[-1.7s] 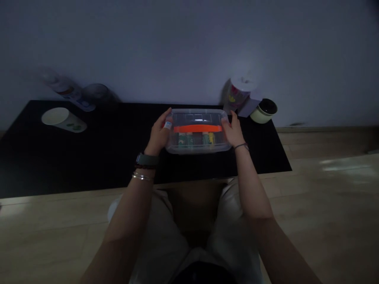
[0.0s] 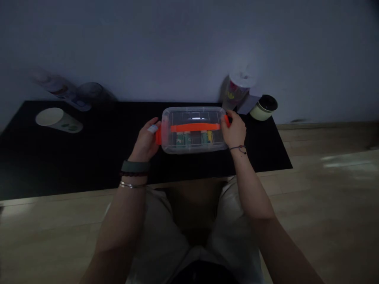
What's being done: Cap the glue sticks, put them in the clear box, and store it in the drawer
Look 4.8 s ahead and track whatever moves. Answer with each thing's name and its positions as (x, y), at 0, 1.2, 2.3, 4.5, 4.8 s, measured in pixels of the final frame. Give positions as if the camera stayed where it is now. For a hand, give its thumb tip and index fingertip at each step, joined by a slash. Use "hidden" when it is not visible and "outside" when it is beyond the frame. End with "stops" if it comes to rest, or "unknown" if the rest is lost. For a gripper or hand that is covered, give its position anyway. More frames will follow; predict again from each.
left hand: (159, 122)/(157, 117) (169, 131)/(161, 113) (170, 126)/(160, 111) (190, 202)/(198, 190) (201, 207)/(213, 198)
right hand: (223, 118)/(224, 112) (223, 118)/(224, 114) (225, 116)/(222, 112) (203, 214)/(203, 208) (209, 207)/(209, 208)

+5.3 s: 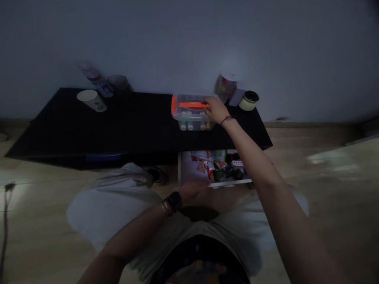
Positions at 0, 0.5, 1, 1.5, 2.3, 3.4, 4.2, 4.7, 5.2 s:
clear plastic box with orange latches: (195, 115) (196, 115) (213, 137) (223, 163) (203, 170) hidden (202, 159) (202, 159) hidden
clear lid with orange handle: (195, 106) (196, 106) (213, 131) (223, 160) (203, 168) hidden (203, 157) (203, 157) hidden
white drawer: (216, 170) (212, 168) (218, 169) (219, 170) (219, 170) (220, 167) (220, 165) (224, 158) (221, 152)
left hand: (200, 190)/(211, 186) (202, 193)/(211, 189) (205, 201)/(216, 197) (210, 208)/(218, 208) (208, 204)/(217, 201) (205, 195)/(215, 193) (198, 176)/(206, 167) (190, 167)/(196, 154) (182, 151)/(188, 142)
right hand: (205, 108)/(200, 105) (198, 107)/(194, 105) (213, 138)/(211, 130) (225, 165)/(220, 159) (206, 172)/(202, 167) unknown

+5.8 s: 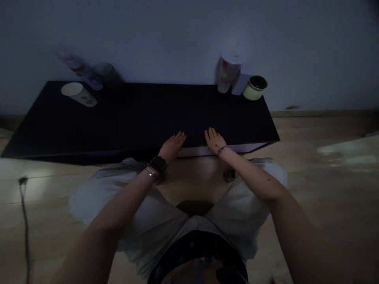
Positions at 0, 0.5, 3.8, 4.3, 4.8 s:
white drawer: (218, 150) (218, 150) (219, 164) (210, 151) (210, 151)
left hand: (179, 147)/(187, 137) (179, 129)/(189, 116) (203, 204)/(216, 197) unknown

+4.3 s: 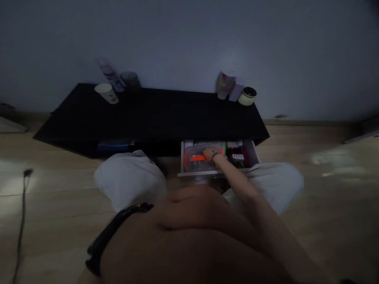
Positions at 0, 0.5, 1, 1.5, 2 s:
clear plastic box with orange latches: hidden (206, 149) (209, 123) (200, 110) (198, 110)
clear lid with orange handle: hidden (206, 146) (209, 115) (200, 104) (198, 103)

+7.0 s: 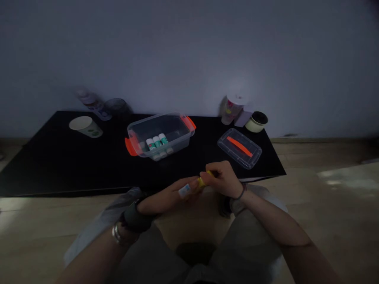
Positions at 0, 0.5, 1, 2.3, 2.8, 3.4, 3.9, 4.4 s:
yellow glue stick: (201, 182) (185, 177) (188, 167) (205, 154) (205, 154) (183, 157) stops
yellow glue cap: (209, 174) (231, 142) (211, 147) hidden (216, 148) stops
green and white glue stick: (164, 141) (164, 141) (164, 141) (164, 141) (162, 132) (159, 122) (191, 170) (182, 203)
white glue cap: (162, 136) (162, 136) (162, 136) (162, 136) (158, 124) (155, 111) (198, 160) (263, 131)
right hand: (197, 173)/(215, 181) (222, 144)/(227, 148) (212, 145)/(210, 140) (210, 146)/(211, 147) unknown

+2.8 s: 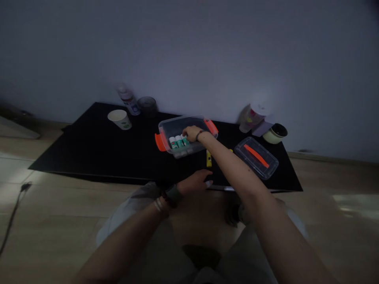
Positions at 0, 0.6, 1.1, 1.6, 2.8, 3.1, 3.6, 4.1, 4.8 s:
yellow glue stick: (209, 159) (203, 158) (207, 159) (207, 159) (205, 158) (212, 156) (216, 155) (221, 154) (221, 154)
green and white glue stick: (194, 133) (198, 123) (216, 172) (209, 202) (234, 157) (232, 155) stops
white glue cap: (191, 126) (195, 113) (223, 163) (291, 144) (226, 154) (226, 154) (226, 154) (226, 154) hidden
green and white glue stick: (179, 143) (179, 143) (179, 143) (179, 143) (179, 143) (179, 143) (179, 143) (180, 144) (218, 168)
left hand: (215, 184)/(216, 175) (209, 166)/(207, 155) (221, 175)/(216, 182) (215, 190)/(209, 210) (203, 170)/(205, 160) (208, 166)/(213, 158) (206, 169)/(209, 164) (197, 166)/(200, 159) (215, 166)/(218, 166)

